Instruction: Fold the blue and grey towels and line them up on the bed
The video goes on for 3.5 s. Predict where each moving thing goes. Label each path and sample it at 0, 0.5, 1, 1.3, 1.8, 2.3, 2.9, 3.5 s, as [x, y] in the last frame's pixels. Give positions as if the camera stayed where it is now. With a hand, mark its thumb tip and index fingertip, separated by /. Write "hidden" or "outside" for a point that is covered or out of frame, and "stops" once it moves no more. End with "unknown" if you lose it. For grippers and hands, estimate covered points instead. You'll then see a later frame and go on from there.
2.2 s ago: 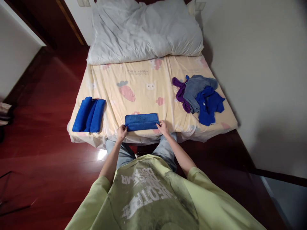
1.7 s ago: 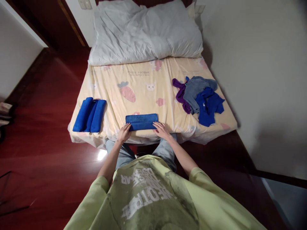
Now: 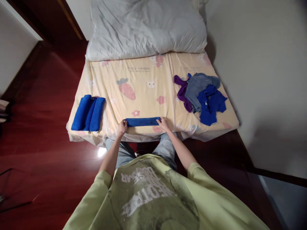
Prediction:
dark teal-blue towel: [142, 121] [143, 121] [144, 120] [138, 123] [98, 119] [87, 116] [89, 114] [89, 114]
left hand: [126, 121]/[127, 120] [130, 125]/[132, 122] [128, 124]/[130, 121] [123, 135]/[126, 130] [92, 137]/[94, 132] [92, 135]/[93, 129] [123, 149]/[126, 148] [128, 151]/[130, 152]
right hand: [157, 120]/[157, 119] [156, 125]/[153, 122] [158, 122]/[154, 119] [153, 116]/[149, 116] [106, 101]/[103, 102] [109, 116]/[103, 111] [173, 129]/[173, 129] [194, 119]/[194, 115]

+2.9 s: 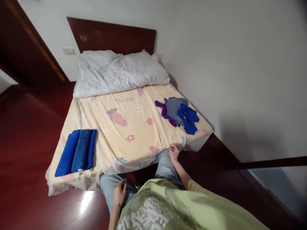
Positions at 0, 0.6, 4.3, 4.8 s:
royal blue towel: [186, 116] [186, 116] [108, 180] [112, 165]
left hand: [125, 182]/[128, 181] [132, 183]/[133, 184] unknown
right hand: [169, 145]/[169, 145] [182, 133]/[182, 129] [172, 143]/[171, 143] [186, 131]/[183, 131]

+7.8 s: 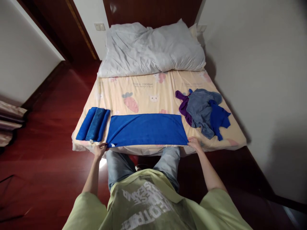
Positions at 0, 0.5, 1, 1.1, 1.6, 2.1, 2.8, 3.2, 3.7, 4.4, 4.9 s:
right hand: [188, 143]/[187, 140] [184, 129]/[185, 126] [178, 116]/[177, 115] [178, 116]/[177, 116] [179, 112]/[178, 112] [172, 112]/[173, 109] [174, 124]/[176, 120] [181, 137]/[184, 133] [182, 140]/[186, 135] [152, 145]/[152, 145] [148, 142]/[148, 142]

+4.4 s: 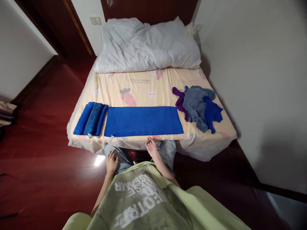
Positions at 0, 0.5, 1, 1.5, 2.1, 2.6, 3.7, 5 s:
royal blue towel: [143, 121] [143, 121] [143, 121] [143, 120] [143, 122] [143, 122] [147, 118] [150, 106]
left hand: [117, 156]/[118, 153] [117, 156]/[118, 153] [117, 156]/[118, 153] [133, 123]/[135, 123] [146, 107]/[144, 109] [146, 108]/[144, 110] [146, 97]/[144, 101] [109, 77]/[109, 79]
right hand: [149, 139]/[150, 138] [146, 136]/[146, 135] [145, 132]/[145, 133] [145, 134]/[144, 134] [145, 135]/[144, 134] [145, 135]/[144, 134] [152, 133]/[151, 133] [197, 87]/[198, 92]

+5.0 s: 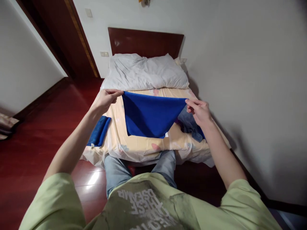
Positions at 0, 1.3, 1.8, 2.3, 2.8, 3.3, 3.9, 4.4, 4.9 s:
royal blue towel: [151, 115] [146, 97] [144, 129] [144, 130] [144, 132] [144, 134] [144, 137] stops
left hand: [123, 93]/[122, 95] [124, 92]/[123, 94] [130, 140]/[130, 144] [129, 143]/[128, 147] [128, 145]/[128, 148] [126, 143]/[126, 145] [133, 121]/[135, 122] stops
right hand: [185, 100]/[187, 103] [169, 94]/[170, 99] [157, 141]/[159, 146] [159, 141]/[161, 148] [160, 146]/[161, 151] [161, 140]/[162, 142] [153, 123]/[151, 123] [153, 121]/[152, 122] [153, 121]/[153, 121]

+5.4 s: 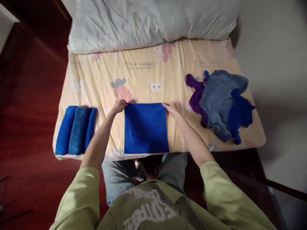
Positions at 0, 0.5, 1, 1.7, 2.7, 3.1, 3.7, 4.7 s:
royal blue towel: [146, 128] [145, 117] [145, 119] [145, 119] [145, 130] [144, 126] stops
left hand: [127, 105]/[127, 105] [127, 95]/[127, 96] [136, 119]/[135, 111] [126, 146]/[132, 141] [122, 155]/[128, 150] [123, 147]/[125, 143] [123, 142]/[124, 140] [124, 140]/[124, 139]
right hand: [160, 102]/[163, 107] [160, 94]/[161, 96] [158, 110]/[158, 103] [166, 142]/[159, 136] [168, 152]/[161, 148] [168, 145]/[165, 142] [167, 139]/[165, 137] [167, 137]/[165, 136]

